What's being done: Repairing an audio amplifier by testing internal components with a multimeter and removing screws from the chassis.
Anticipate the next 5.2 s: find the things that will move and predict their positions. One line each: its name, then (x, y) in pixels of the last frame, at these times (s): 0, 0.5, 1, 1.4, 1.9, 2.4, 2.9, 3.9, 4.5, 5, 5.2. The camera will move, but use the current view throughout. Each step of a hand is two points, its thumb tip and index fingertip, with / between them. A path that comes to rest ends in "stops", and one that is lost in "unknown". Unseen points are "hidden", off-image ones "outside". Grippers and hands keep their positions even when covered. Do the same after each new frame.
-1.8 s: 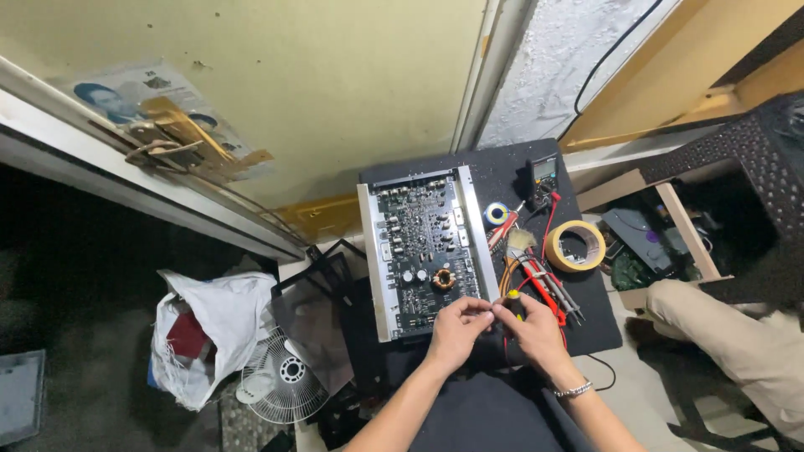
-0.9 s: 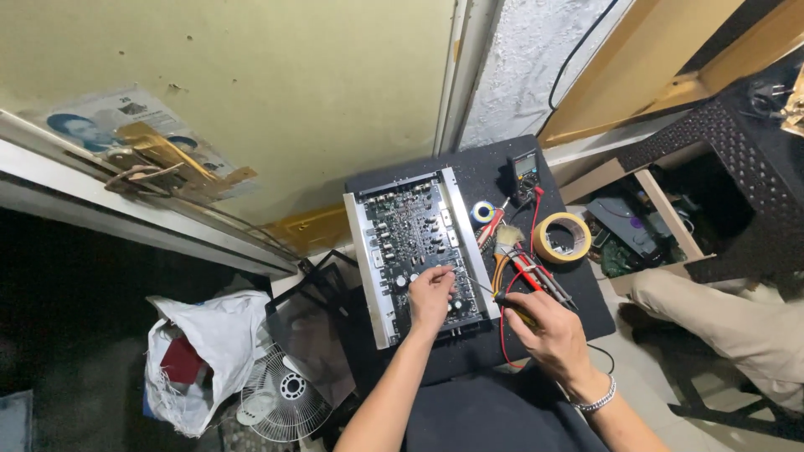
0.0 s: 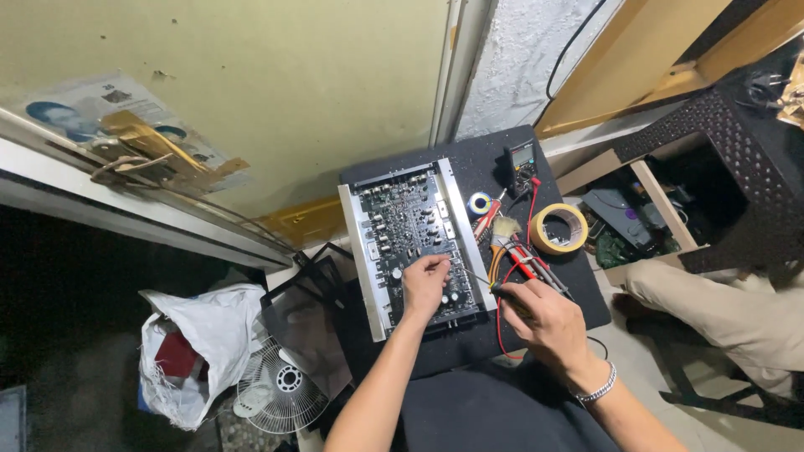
yellow and black screwdriver: (496, 288) (486, 269) (482, 272) (481, 270) (477, 270) (477, 269) (476, 264) stops
left hand: (447, 265)/(448, 258) (460, 259)/(462, 262) (463, 264)/(461, 267) (463, 264)/(461, 265) (467, 280)/(454, 268) stops
right hand: (504, 300)/(501, 292) (498, 284)/(500, 279) (494, 281)/(494, 279) (492, 279)/(493, 276) (490, 279)/(489, 273) (485, 275)/(485, 269) (484, 265)/(483, 253) (488, 262)/(479, 255) (481, 262)/(483, 248) stops

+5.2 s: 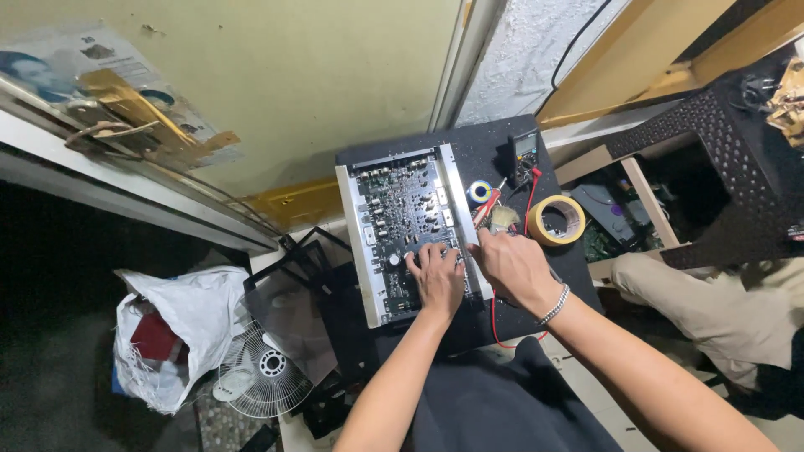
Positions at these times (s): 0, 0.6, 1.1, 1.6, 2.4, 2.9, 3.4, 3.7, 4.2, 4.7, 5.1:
yellow and black screwdriver: (471, 251) (477, 254) (473, 257) (471, 255) (474, 255) (471, 255) (481, 255) (501, 260) (653, 315) (675, 325) (692, 311)
left hand: (459, 265)/(456, 257) (459, 265)/(456, 257) (458, 264)/(457, 257) (459, 265)/(457, 259) (459, 265)/(457, 259) (397, 254)/(365, 238) (373, 260)/(352, 245) (373, 260)/(351, 245) (506, 222)/(504, 214) (561, 221)/(555, 220) (561, 228)/(548, 231)
right hand: (480, 249)/(484, 243) (492, 246)/(490, 246) (480, 260)/(474, 252) (485, 254)/(486, 246) (478, 253)/(485, 250) (483, 263)/(486, 262) (486, 250)/(490, 251) (506, 263)/(506, 259) (662, 327)/(655, 312) (687, 336)/(678, 324) (703, 322)/(693, 311)

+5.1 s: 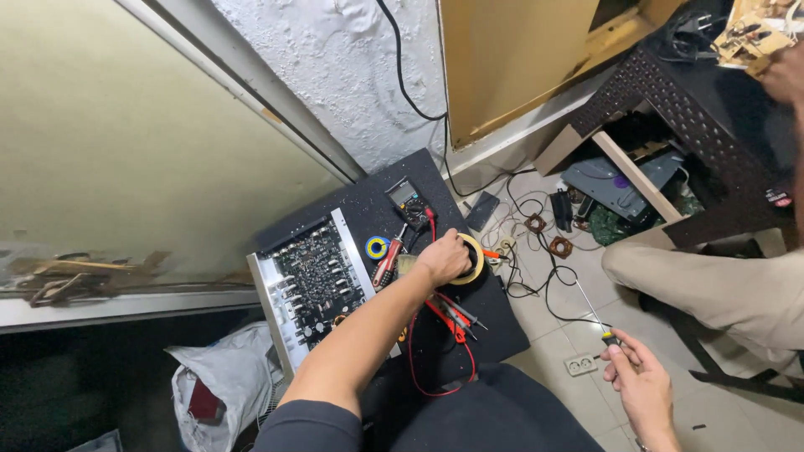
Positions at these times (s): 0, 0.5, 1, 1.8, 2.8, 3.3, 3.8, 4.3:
yellow and black screwdriver: (607, 334) (602, 333) (610, 331) (610, 332) (612, 334) (577, 317) (423, 329) (361, 349)
small metal screw: hidden hidden hidden hidden hidden hidden (392, 335) (343, 359)
left hand: (462, 262)/(453, 266) (454, 251)/(450, 267) (453, 257)/(448, 271) (456, 255)/(449, 264) (460, 260)/(456, 271) (458, 258)/(460, 260) (396, 338)/(395, 340) (335, 367)/(330, 366)
right hand: (615, 348)/(612, 332) (608, 345)/(606, 331) (616, 341)/(615, 326) (616, 343)/(615, 327) (617, 346)/(617, 329) (569, 330)/(580, 311) (409, 343)/(413, 332) (348, 362)/(353, 357)

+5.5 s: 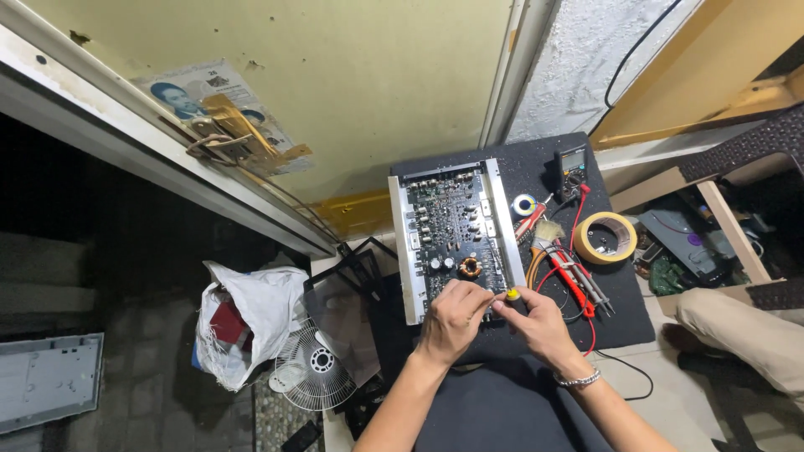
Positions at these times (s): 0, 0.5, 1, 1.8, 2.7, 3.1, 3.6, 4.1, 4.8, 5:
yellow and black screwdriver: (513, 295) (516, 294) (514, 293) (509, 296) (453, 197) (445, 198) (449, 198) (454, 193) (447, 198) (442, 198)
left hand: (492, 297)/(492, 300) (492, 305)/(493, 303) (489, 300)/(494, 300) (485, 306)/(483, 294) (406, 223)/(403, 223) stops
right hand: (495, 304)/(494, 302) (495, 303)/(496, 302) (494, 300)/(493, 298) (487, 307)/(487, 304) (468, 205)/(461, 191) (457, 203)/(449, 194) (461, 204)/(453, 195) (468, 196)/(461, 189) (461, 201)/(451, 194) (456, 202)/(446, 196)

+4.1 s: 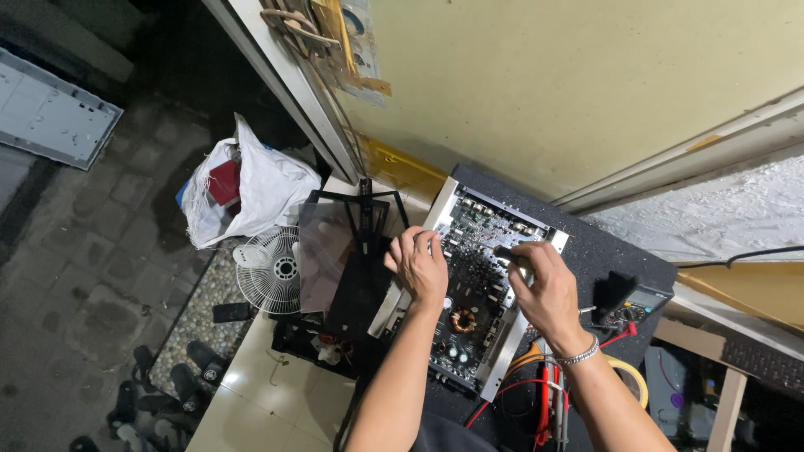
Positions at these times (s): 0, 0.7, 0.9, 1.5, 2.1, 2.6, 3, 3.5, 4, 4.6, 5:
yellow and black screwdriver: (501, 252) (490, 253) (485, 251) (477, 246) (453, 225) (443, 222) (444, 218) (443, 215) (446, 212) (451, 219) (458, 220)
right hand: (512, 266)/(511, 254) (501, 266)/(497, 254) (496, 265)/(491, 253) (487, 258)/(478, 248) (466, 236)/(463, 234) (442, 225)/(459, 235) (448, 222)/(455, 212) (441, 222)/(445, 217) (449, 226)/(448, 220) (459, 234)/(451, 226) (461, 238)/(455, 228)

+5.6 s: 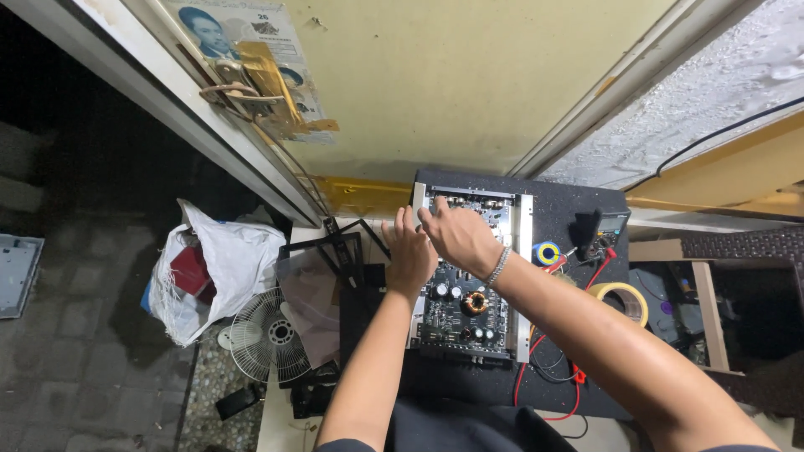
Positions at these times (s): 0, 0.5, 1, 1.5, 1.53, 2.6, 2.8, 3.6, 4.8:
yellow and black screwdriver: hidden hidden hidden hidden hidden hidden hidden (450, 230) outside
left hand: (431, 243)/(426, 235) (432, 242)/(427, 229) (433, 242)/(428, 227) (431, 241)/(425, 230) (431, 241)/(425, 231) (431, 241)/(425, 229) (428, 240)/(422, 233) (429, 244)/(427, 230) (608, 309)/(603, 310)
right hand: (443, 227)/(434, 221) (442, 223)/(434, 214) (442, 221)/(434, 207) (434, 217)/(434, 209) (432, 217)/(434, 208) (444, 219)/(431, 209) (435, 224)/(427, 211) (451, 237)/(464, 230) outside

